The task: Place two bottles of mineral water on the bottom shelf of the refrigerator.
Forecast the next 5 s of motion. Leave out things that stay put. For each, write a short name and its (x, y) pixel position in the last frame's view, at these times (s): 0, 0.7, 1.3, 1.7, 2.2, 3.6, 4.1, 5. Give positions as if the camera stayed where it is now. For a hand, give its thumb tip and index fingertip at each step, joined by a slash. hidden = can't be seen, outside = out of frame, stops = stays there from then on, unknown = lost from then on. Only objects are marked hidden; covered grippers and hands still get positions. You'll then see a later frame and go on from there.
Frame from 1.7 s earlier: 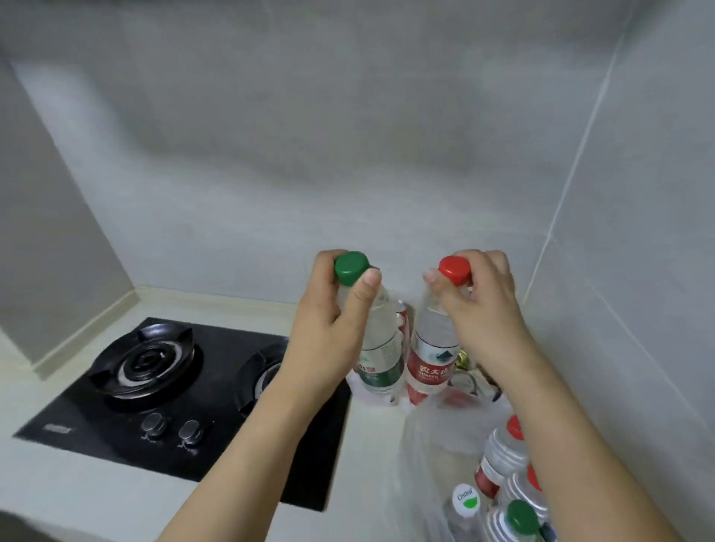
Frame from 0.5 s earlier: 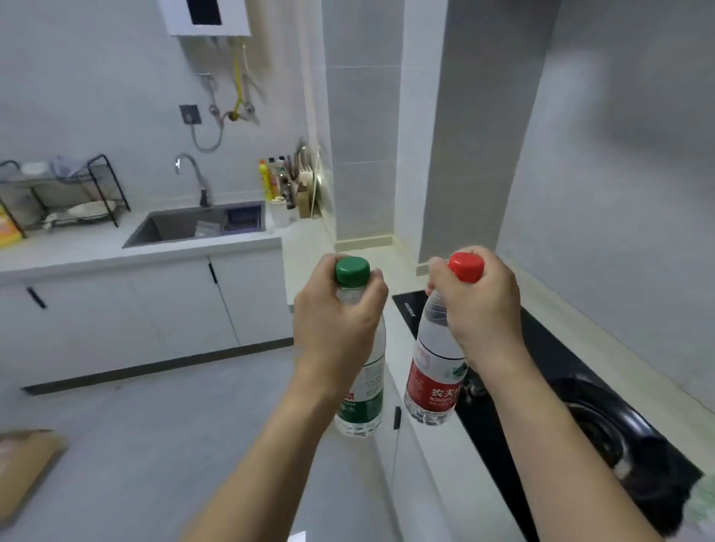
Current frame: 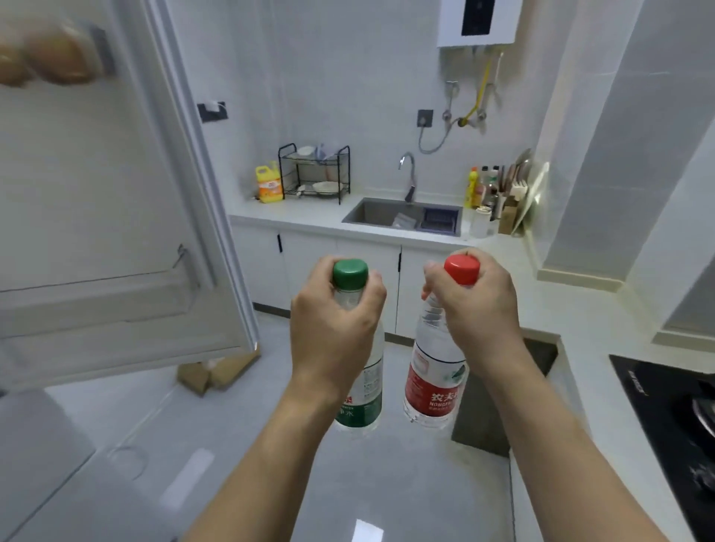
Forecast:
green-capped water bottle: (361, 363) (113, 375) outside outside outside outside outside outside
red-capped water bottle: (440, 351) (187, 323) outside outside outside outside outside outside
left hand: (380, 270)/(370, 283) (94, 271)/(87, 290) outside outside outside outside outside outside
right hand: (426, 261)/(437, 266) (147, 248)/(163, 257) outside outside outside outside outside outside

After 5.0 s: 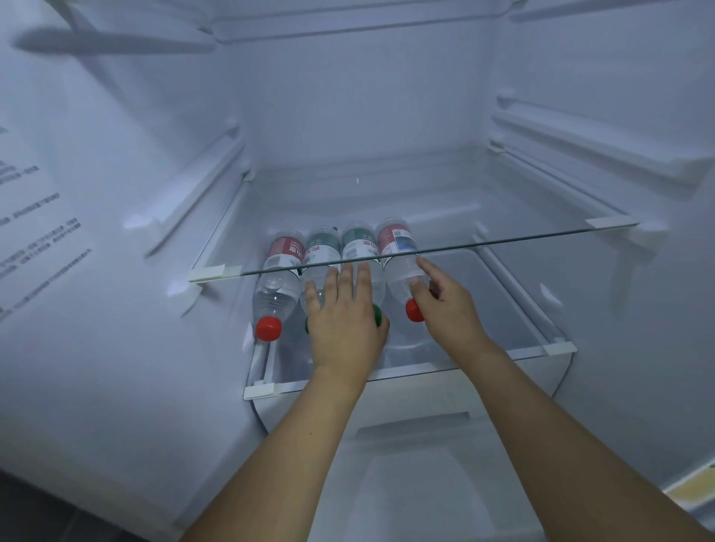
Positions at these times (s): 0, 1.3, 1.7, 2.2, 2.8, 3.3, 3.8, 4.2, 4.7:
green-capped water bottle: (364, 266) (372, 282) (372, 282) (372, 282) (372, 282) hidden hidden hidden hidden
red-capped water bottle: (403, 268) (463, 298) (463, 298) (463, 298) hidden hidden hidden hidden hidden
left hand: (383, 306)/(358, 257) (389, 387)/(346, 322) (316, 448)/(273, 366) outside unknown
right hand: (416, 280)/(418, 255) (482, 389)/(485, 315) (413, 455)/(420, 351) outside/(210, 494) unknown

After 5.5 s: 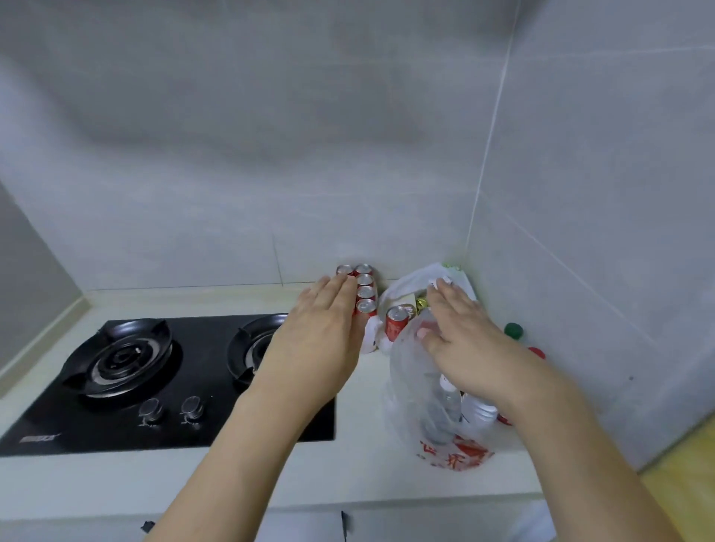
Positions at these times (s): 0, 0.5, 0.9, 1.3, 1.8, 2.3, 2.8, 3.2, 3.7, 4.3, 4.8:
red-capped water bottle: (468, 348) (468, 348) (468, 348) (473, 343) (460, 339) (446, 267) (356, 234) (291, 274) (146, 373) outside hidden
green-capped water bottle: (513, 336) (513, 336) (513, 336) (500, 350) (488, 339) (476, 263) (398, 230) (339, 247) (215, 310) outside hidden
left hand: (360, 308)/(352, 272) (412, 285)/(410, 272) (465, 325)/(465, 312) (483, 340)/(479, 330) (465, 329)/(459, 325) (446, 231)/(442, 239) (358, 168)/(352, 179) (279, 203)/(277, 213) (97, 274)/(97, 293) outside unknown
right hand: (423, 319)/(427, 276) (471, 292)/(476, 270) (505, 321)/(502, 319) (507, 331)/(503, 328) (475, 318)/(487, 322) (469, 238)/(476, 242) (390, 162)/(396, 180) (316, 187)/(321, 201) (156, 237)/(175, 257) outside unknown

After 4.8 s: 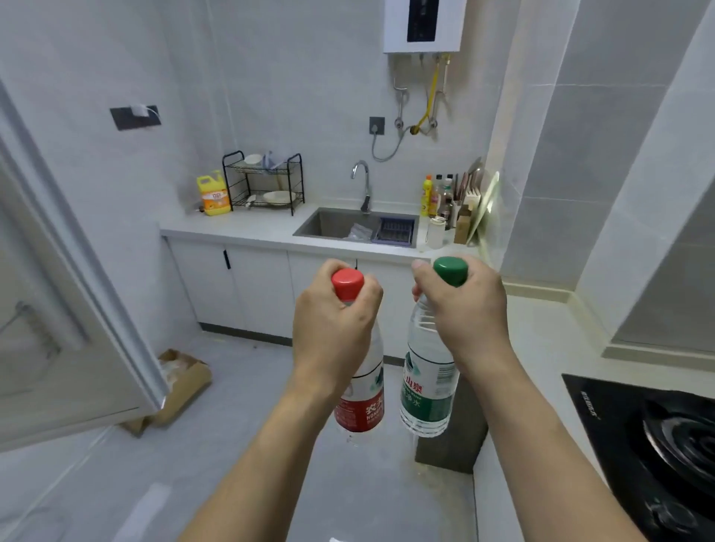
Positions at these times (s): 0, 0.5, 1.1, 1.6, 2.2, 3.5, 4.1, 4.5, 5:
red-capped water bottle: (360, 362) (153, 435) outside outside outside outside outside outside outside
green-capped water bottle: (432, 355) (240, 383) outside outside outside outside outside outside outside
left hand: (375, 276)/(368, 286) (133, 319)/(124, 345) outside unknown
right hand: (418, 257)/(420, 275) (183, 286)/(199, 300) outside outside outside outside outside outside outside

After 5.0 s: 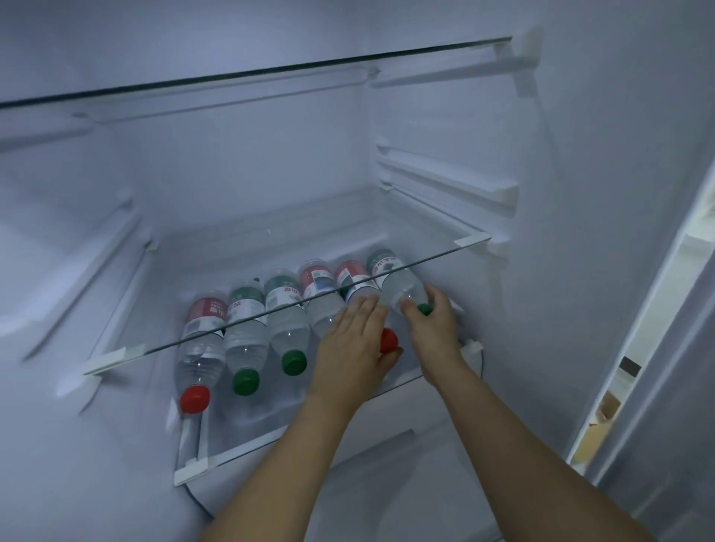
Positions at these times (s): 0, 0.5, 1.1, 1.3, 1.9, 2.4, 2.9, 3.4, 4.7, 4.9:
left hand: (399, 353)/(381, 307) (396, 336)/(368, 294) (390, 329)/(370, 300) (390, 329)/(370, 300) (380, 330)/(362, 315) (330, 404)/(291, 364) (179, 526)/(148, 458) outside unknown
right hand: (399, 297)/(410, 284) (397, 297)/(407, 277) (418, 297)/(412, 278) (417, 297)/(413, 279) (415, 308)/(415, 291) (388, 375)/(387, 331) (277, 448)/(285, 355) outside/(150, 484) unknown

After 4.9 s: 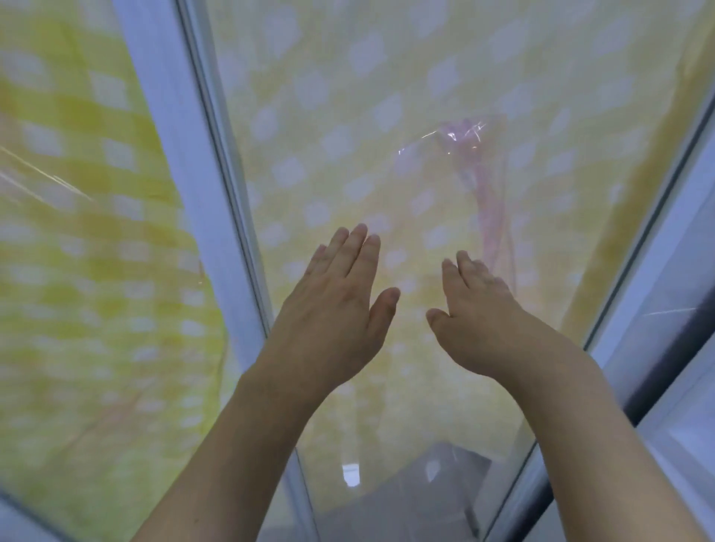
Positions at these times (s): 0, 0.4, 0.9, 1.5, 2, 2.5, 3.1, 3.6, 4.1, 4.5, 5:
left hand: (394, 280)/(373, 224) (227, 324)/(214, 264) outside unknown
right hand: (430, 301)/(447, 251) (296, 328)/(318, 269) outside outside outside outside outside outside unknown

